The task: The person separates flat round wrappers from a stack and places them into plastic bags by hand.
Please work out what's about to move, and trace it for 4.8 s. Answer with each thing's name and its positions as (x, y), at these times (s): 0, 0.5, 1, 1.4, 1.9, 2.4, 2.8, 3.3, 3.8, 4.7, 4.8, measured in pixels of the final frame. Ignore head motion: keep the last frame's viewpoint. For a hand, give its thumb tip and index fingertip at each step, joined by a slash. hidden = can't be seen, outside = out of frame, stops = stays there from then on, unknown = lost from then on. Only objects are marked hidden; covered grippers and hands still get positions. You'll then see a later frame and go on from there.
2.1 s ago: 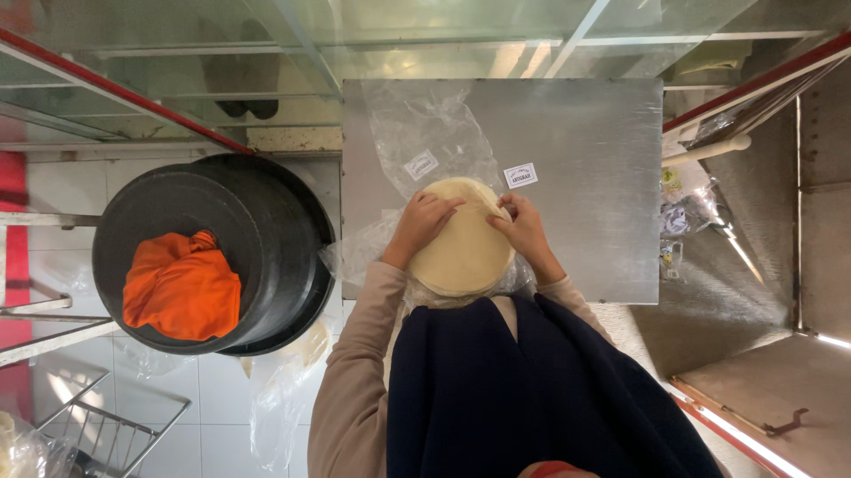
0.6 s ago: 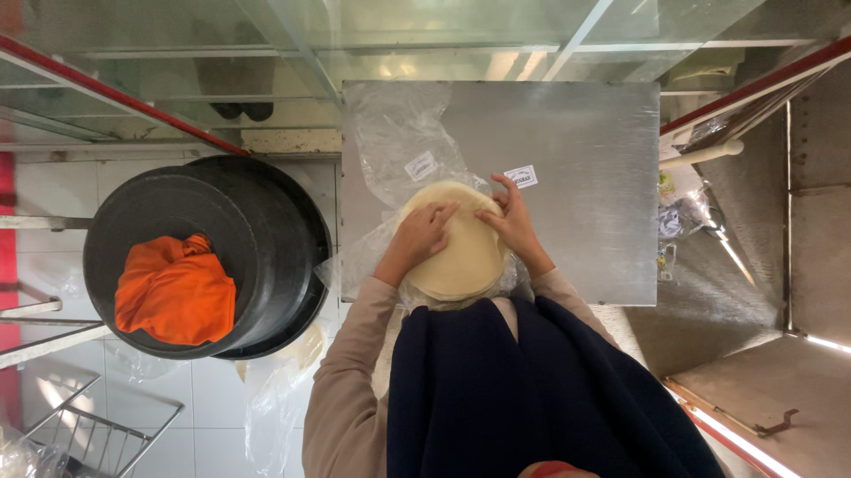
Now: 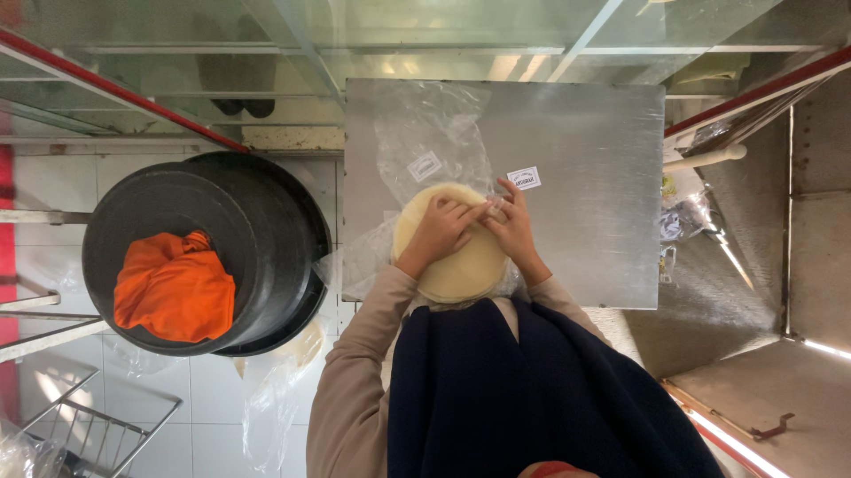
clear plastic bag: (431, 138) (448, 138) (459, 139) (460, 138) (463, 139) (457, 138) (458, 137) (461, 137) (464, 139) stops
left hand: (469, 233)/(490, 202) (422, 211)/(417, 204) (415, 208)/(403, 197) (426, 198)/(403, 188) (404, 194)/(401, 190) (408, 209)/(406, 203) (408, 209)/(405, 206) (413, 211)/(411, 208) (419, 206)/(412, 205) (443, 208)/(431, 186) (442, 214)/(432, 197)
right hand: (482, 217)/(485, 200) (491, 217)/(498, 212) (507, 219)/(506, 216) (505, 220)/(504, 217) (508, 222)/(505, 218) (510, 216)/(514, 205) (511, 220)/(514, 218) (508, 221)/(507, 218) (501, 219)/(500, 212) (498, 215)/(498, 205) (498, 215)/(499, 206)

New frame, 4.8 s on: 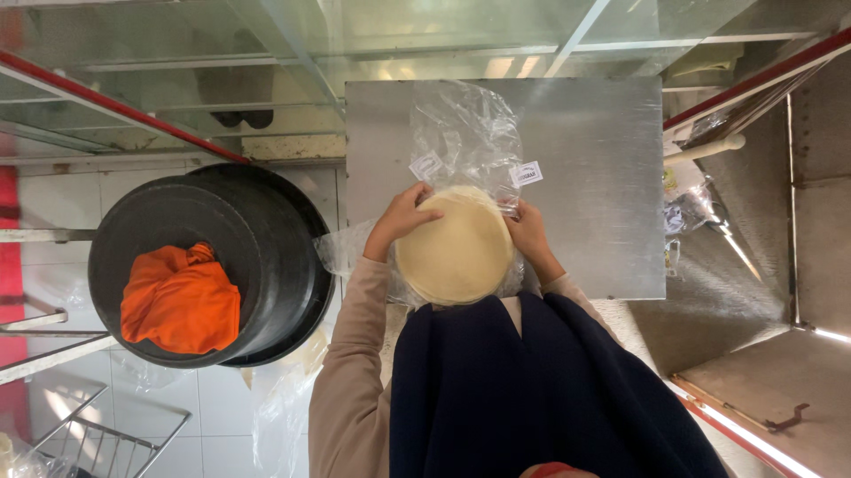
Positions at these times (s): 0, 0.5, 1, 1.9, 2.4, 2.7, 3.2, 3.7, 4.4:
clear plastic bag: (465, 139) (444, 151) (456, 144) (468, 140) (469, 139) (466, 139) (468, 138) (458, 136) (435, 142)
left hand: (440, 214)/(429, 198) (445, 241)/(443, 224) (438, 230)/(429, 206) (443, 250)/(440, 240) (445, 225)/(437, 203) (452, 233)/(454, 215) (449, 250)/(461, 229) (460, 251)/(471, 209) (443, 256)/(454, 229)
right hand: (496, 214)/(497, 204) (501, 212)/(503, 203) (506, 208)/(504, 200) (506, 205)/(505, 195) (503, 205)/(501, 197) (504, 207)/(501, 198) (504, 205)/(501, 195) (497, 193)/(490, 183) (482, 207)/(475, 204)

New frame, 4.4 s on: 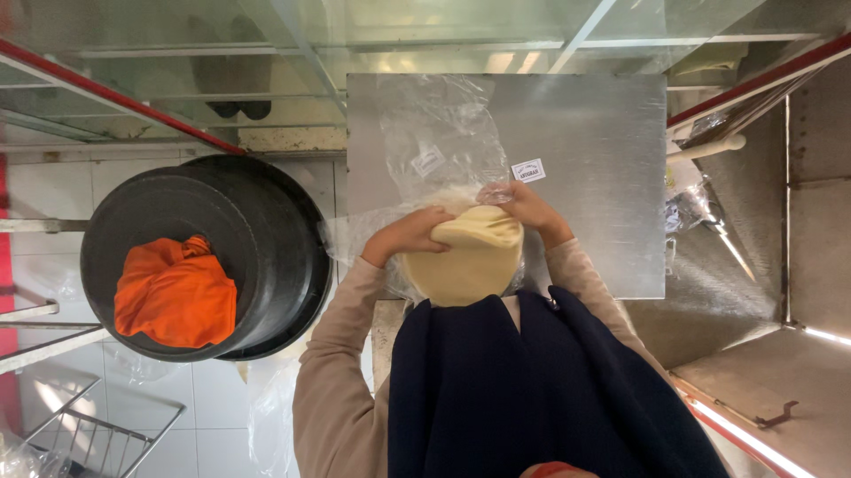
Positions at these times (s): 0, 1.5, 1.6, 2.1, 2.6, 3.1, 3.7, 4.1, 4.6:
clear plastic bag: (440, 137) (449, 133) (453, 133) (469, 134) (476, 137) (476, 141) (481, 151) stops
left hand: (446, 252)/(458, 225) (456, 217)/(458, 190) (456, 217)/(460, 191) (456, 210)/(447, 190) (440, 190)/(438, 184) (447, 215)/(437, 199) (430, 232)/(419, 218) (425, 227)/(413, 221) (423, 224)/(412, 217)
right hand: (486, 203)/(479, 200) (513, 190)/(506, 191) (517, 195)/(509, 194) (523, 209)/(517, 210) (525, 217)/(516, 221) (524, 229)/(517, 238) (520, 250)/(515, 242) (515, 257)/(514, 254) (515, 251)/(505, 251)

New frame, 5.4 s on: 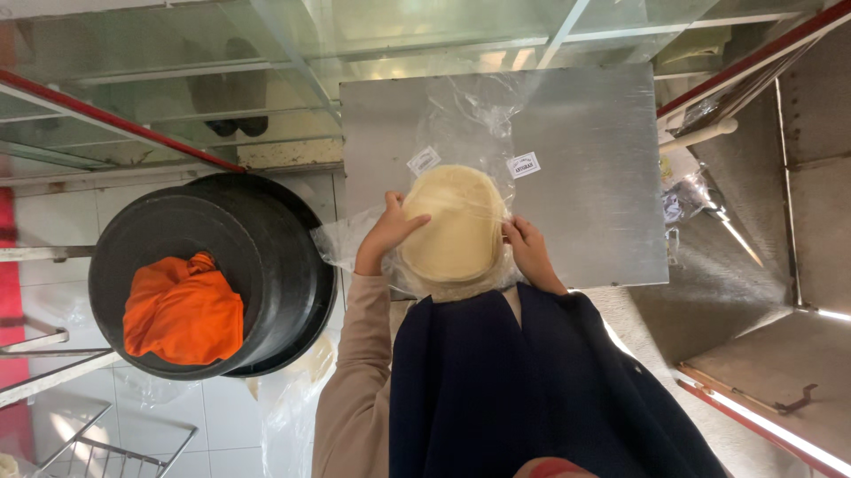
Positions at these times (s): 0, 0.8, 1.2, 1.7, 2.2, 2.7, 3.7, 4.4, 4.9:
stack of round wrappers: (452, 223) (469, 194) (470, 194) (480, 203) (494, 176) (496, 149) (435, 140) (466, 180) (454, 182)
clear plastic bag: (465, 149) (473, 136) (474, 132) (470, 134) (487, 152) (499, 141) (445, 128) (501, 204) (490, 205)
left hand: (426, 217)/(401, 198) (420, 189)/(434, 179) (427, 204)/(426, 195) (423, 183)/(431, 190) (421, 161)/(424, 172) (416, 120)/(416, 130) (350, 105)/(345, 120) (429, 181)/(423, 171) (430, 156)/(419, 168)
right hand: (508, 225)/(501, 227) (526, 205)/(515, 201) (522, 207)/(521, 196) (539, 193)/(528, 193) (575, 173)/(565, 190) (592, 135)/(588, 157) (547, 125)/(530, 133) (567, 220)/(568, 219) (500, 216)/(499, 195)

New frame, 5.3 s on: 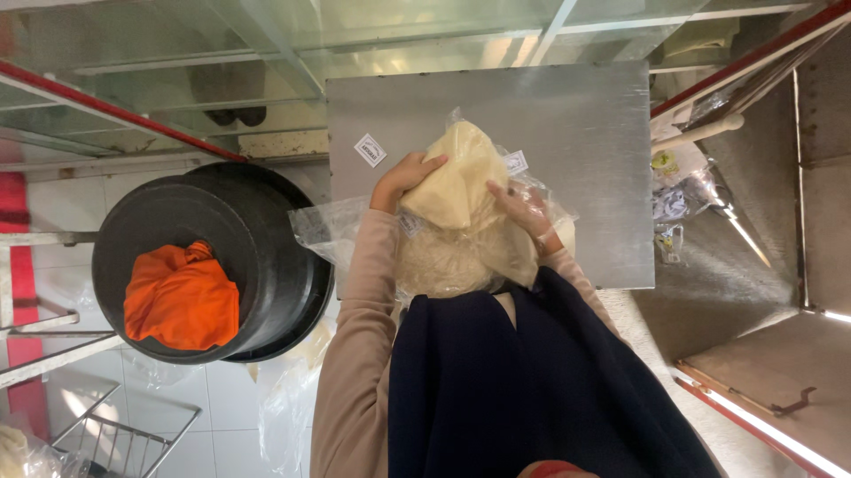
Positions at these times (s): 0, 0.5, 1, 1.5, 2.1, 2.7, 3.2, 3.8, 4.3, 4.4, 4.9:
stack of round wrappers: (456, 179) (448, 188) (440, 203) (454, 222) (459, 219) (434, 221) (439, 206) (424, 208) (415, 213) (418, 213) (424, 213)
clear plastic bag: (488, 203) (478, 205) (463, 215) (471, 224) (477, 222) (456, 218) (463, 206) (446, 208) (434, 212) (436, 212) (443, 211)
left hand: (445, 158)/(439, 167) (431, 172)/(436, 157) (431, 172)/(436, 158) (420, 180)/(416, 180) (406, 179)/(412, 179) (402, 197)/(396, 188) (398, 168)/(379, 147) (510, 207)/(501, 204) (523, 234)/(512, 236) (532, 238)/(522, 242) (533, 248)/(525, 243)
right hand: (489, 189)/(489, 185) (501, 193)/(486, 186) (462, 200)/(455, 186) (489, 209)/(481, 187) (494, 215)/(486, 190) (491, 192)/(488, 169) (519, 213)/(526, 202) (512, 196)/(504, 192) (430, 222)/(419, 209) (424, 221)/(408, 205) (465, 209)/(455, 200)

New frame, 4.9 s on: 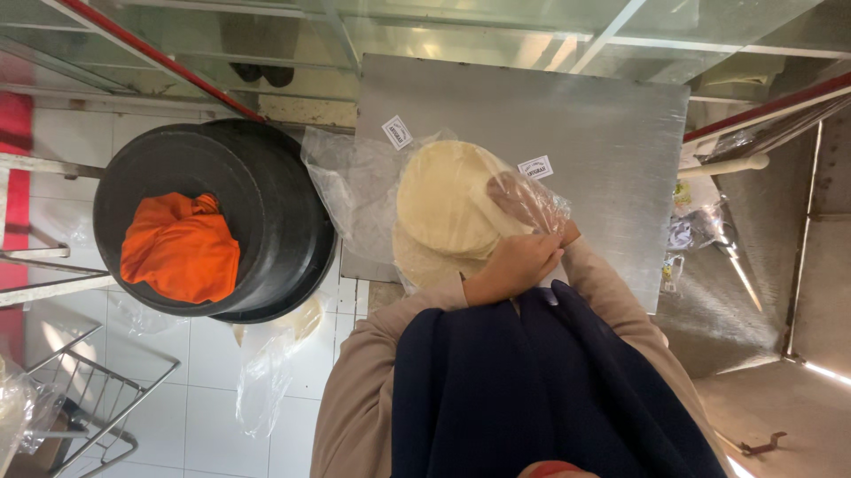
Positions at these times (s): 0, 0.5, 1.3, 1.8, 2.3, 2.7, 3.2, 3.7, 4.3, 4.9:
stack of round wrappers: (455, 199) (454, 188) (456, 186) (467, 185) (466, 189) (467, 187) stops
clear plastic bag: (476, 200) (467, 189) (471, 189) (477, 182) (480, 187) (480, 185) (481, 183) (479, 182) (476, 179) (473, 178)
left hand: (560, 254)/(552, 248) (550, 247)/(538, 246) (554, 255)/(546, 253) (552, 261)/(541, 262) stops
right hand: (496, 203)/(488, 192) (490, 167)/(491, 162) (493, 216)/(477, 208) (497, 182)/(502, 162) (497, 175)/(497, 151) (478, 227)/(485, 196) (478, 236)/(483, 219) (498, 223)/(492, 208) (484, 173)/(479, 150) (468, 139)/(473, 139)

